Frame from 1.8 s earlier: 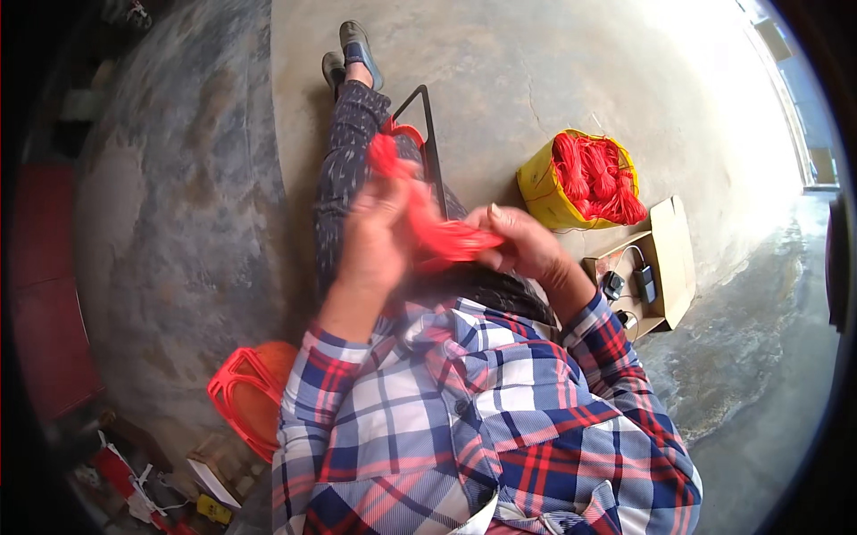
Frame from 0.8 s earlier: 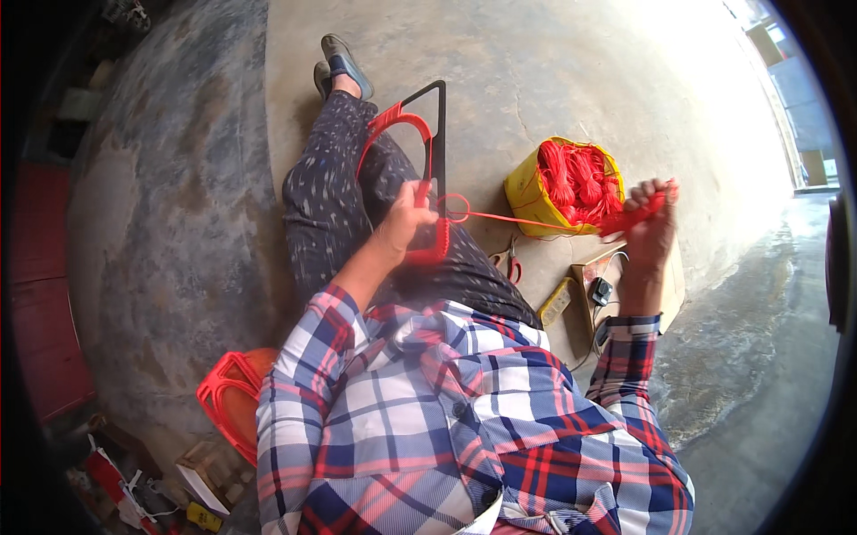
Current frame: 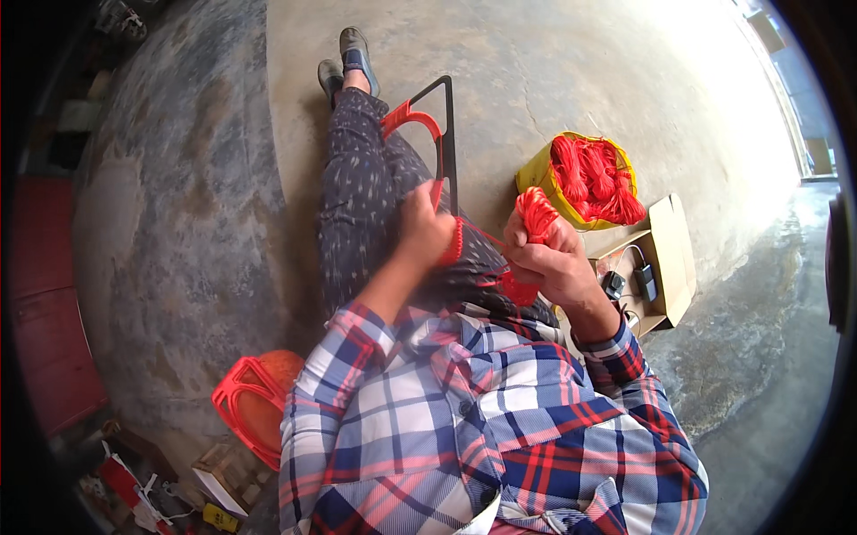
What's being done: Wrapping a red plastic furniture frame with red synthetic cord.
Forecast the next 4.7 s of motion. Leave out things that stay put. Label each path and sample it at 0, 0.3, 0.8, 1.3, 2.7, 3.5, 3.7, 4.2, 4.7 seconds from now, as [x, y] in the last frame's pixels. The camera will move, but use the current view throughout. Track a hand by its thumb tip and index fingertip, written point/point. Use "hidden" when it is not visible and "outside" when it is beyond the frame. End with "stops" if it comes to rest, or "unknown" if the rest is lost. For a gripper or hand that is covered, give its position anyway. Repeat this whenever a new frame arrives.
hank of red cord: [529, 245] [495, 206] [465, 196] [735, 303] [578, 245] [483, 222] [439, 211] [628, 206] [573, 234]
left hand: [444, 215]/[441, 183] [440, 188]/[438, 192] [457, 168]/[460, 186] [449, 195]/[460, 202] [450, 210]/[449, 186] [432, 199]/[421, 211] [425, 192]/[421, 210] [440, 185]/[437, 185] [482, 225]/[472, 198]
right hand: [521, 252]/[520, 238] [504, 213]/[496, 202] [472, 213]/[470, 194] [757, 290]/[741, 286] [636, 218]/[605, 208] [494, 219]/[495, 215] [458, 216]/[457, 200] [639, 178]/[619, 186] [586, 206]/[568, 208]

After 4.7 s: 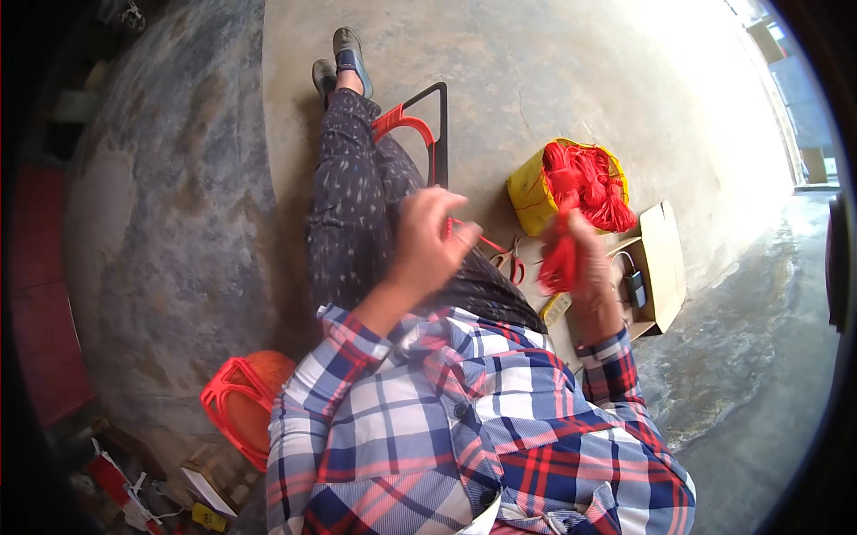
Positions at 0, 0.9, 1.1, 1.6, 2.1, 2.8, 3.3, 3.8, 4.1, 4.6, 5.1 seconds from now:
hank of red cord: [562, 241] [463, 190] [497, 201] [651, 311] [426, 206] [610, 251] [522, 251] [383, 221] [467, 197] [580, 210] [512, 230]
left hand: [471, 231]/[461, 204] [426, 203]/[424, 190] [437, 206]/[438, 193] [431, 205]/[428, 180] [430, 200]/[420, 210] [435, 193]/[429, 186] [483, 232]/[484, 209] [400, 217]/[416, 208] [425, 204]/[427, 187] [438, 219]/[443, 200] [438, 214]/[443, 199]
right hand: [576, 213]/[558, 215] [480, 190]/[480, 189] [529, 187]/[527, 190] [657, 317]/[644, 266] [449, 220]/[447, 208] [637, 209]/[613, 232] [544, 215]/[526, 249] [460, 201]/[456, 200] [473, 205]/[471, 201] [581, 181]/[579, 176] [498, 249]/[494, 238]

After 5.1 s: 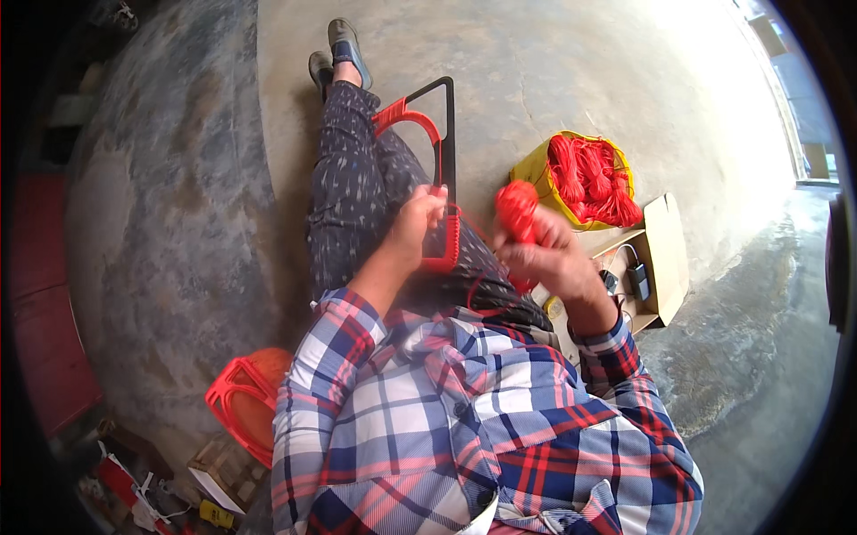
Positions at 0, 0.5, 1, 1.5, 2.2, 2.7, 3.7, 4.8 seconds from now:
hank of red cord: [520, 230] [546, 222] [420, 192] [721, 224] [481, 228] [429, 203] [701, 311] [426, 210]
left hand: [442, 209]/[447, 194] [457, 195]/[455, 181] [410, 174]/[412, 178] [431, 182]/[431, 181] [472, 217]/[485, 211] [431, 202]/[430, 191] [450, 193]/[451, 178] [420, 187]/[410, 205]
right hand: [504, 249]/[501, 238] [545, 248]/[532, 231] [454, 209]/[455, 189] [733, 224]/[723, 224] [493, 238]/[470, 269] [448, 217]/[446, 204] [717, 312]/[705, 256] [448, 210]/[445, 198]

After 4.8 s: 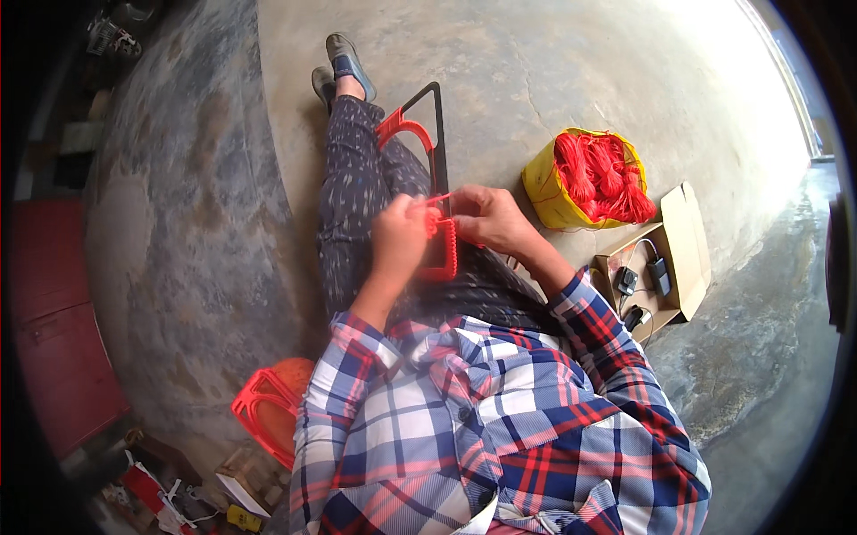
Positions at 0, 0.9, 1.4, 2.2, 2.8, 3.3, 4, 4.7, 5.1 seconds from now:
hank of red cord: [431, 221] [629, 213] [433, 219] [495, 158] [675, 311] [437, 215] [451, 209] [664, 228] [507, 253]
left hand: [424, 199]/[416, 217] [448, 208]/[440, 191] [414, 208]/[420, 198] [447, 213]/[450, 201] [453, 208]/[450, 181] [429, 201]/[424, 210] [440, 175]/[439, 185] [442, 201]/[440, 191] [494, 238]/[497, 215]
right hand: [452, 219]/[450, 208] [635, 196]/[615, 204] [501, 197]/[485, 204] [562, 156]/[545, 165] [694, 351]/[682, 295] [455, 215]/[451, 205] [460, 211]/[454, 188] [678, 205]/[660, 222] [520, 219]/[500, 254]

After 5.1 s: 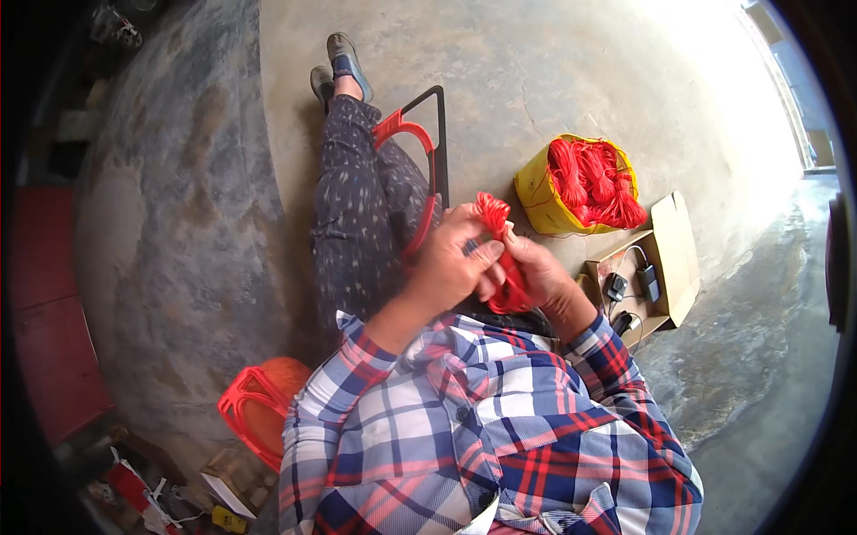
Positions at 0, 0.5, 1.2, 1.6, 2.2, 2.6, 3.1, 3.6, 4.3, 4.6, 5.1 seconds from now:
hank of red cord: [502, 254] [447, 227] [522, 183] [688, 346] [475, 243] [429, 192] [751, 199] [555, 222] [441, 222] [437, 222] [380, 200]
left hand: [489, 238]/[492, 216] [428, 216]/[433, 208] [444, 209]/[447, 201] [443, 213]/[446, 202] [419, 203]/[407, 213] [411, 159]/[419, 179] [433, 186]/[431, 183] [473, 227]/[467, 214] [437, 211]/[439, 205] [454, 227]/[460, 220] [388, 208]/[392, 199]
right hand: [515, 221]/[494, 255] [454, 215]/[449, 209] [567, 138]/[540, 139] [742, 351]/[706, 330] [481, 239]/[470, 231] [450, 204]/[451, 174] [757, 203]/[749, 199] [574, 215]/[559, 224] [482, 232]/[484, 260] [480, 234]/[481, 264] [511, 178]/[492, 176]

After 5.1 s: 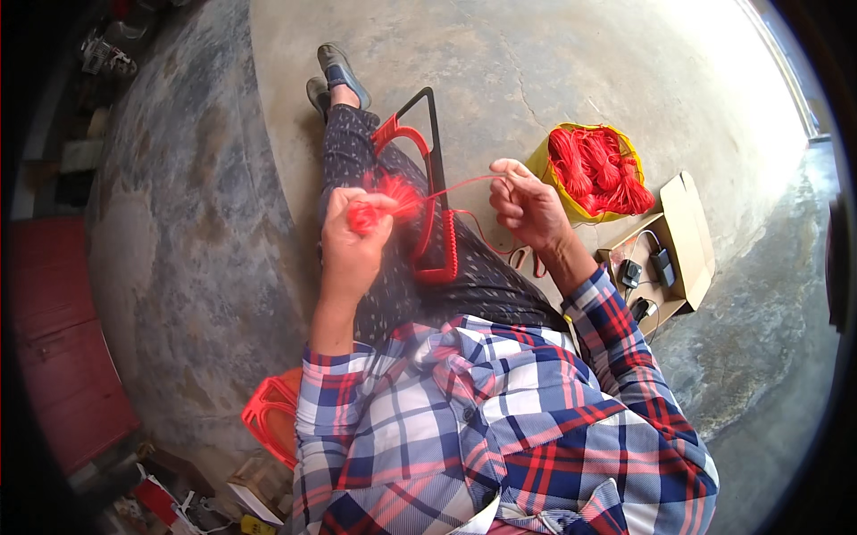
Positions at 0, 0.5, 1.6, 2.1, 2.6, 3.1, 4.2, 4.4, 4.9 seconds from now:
hank of red cord: [379, 207] [388, 245] [507, 219] [539, 236] [415, 216] [655, 150] [437, 218] [461, 199] [609, 297]
left hand: [388, 215]/[390, 205] [427, 244]/[433, 232] [442, 222]/[447, 218] [447, 211]/[443, 192] [413, 199]/[410, 205] [436, 194]/[436, 193] [433, 231]/[434, 213] [429, 211]/[422, 194] [444, 215]/[450, 205]
right hand: [508, 173]/[490, 173] [448, 249]/[441, 232] [483, 222]/[483, 214] [535, 264]/[512, 242] [451, 227]/[457, 205] [660, 132]/[647, 129] [455, 232]/[452, 224] [477, 200]/[473, 193] [647, 267]/[617, 262]

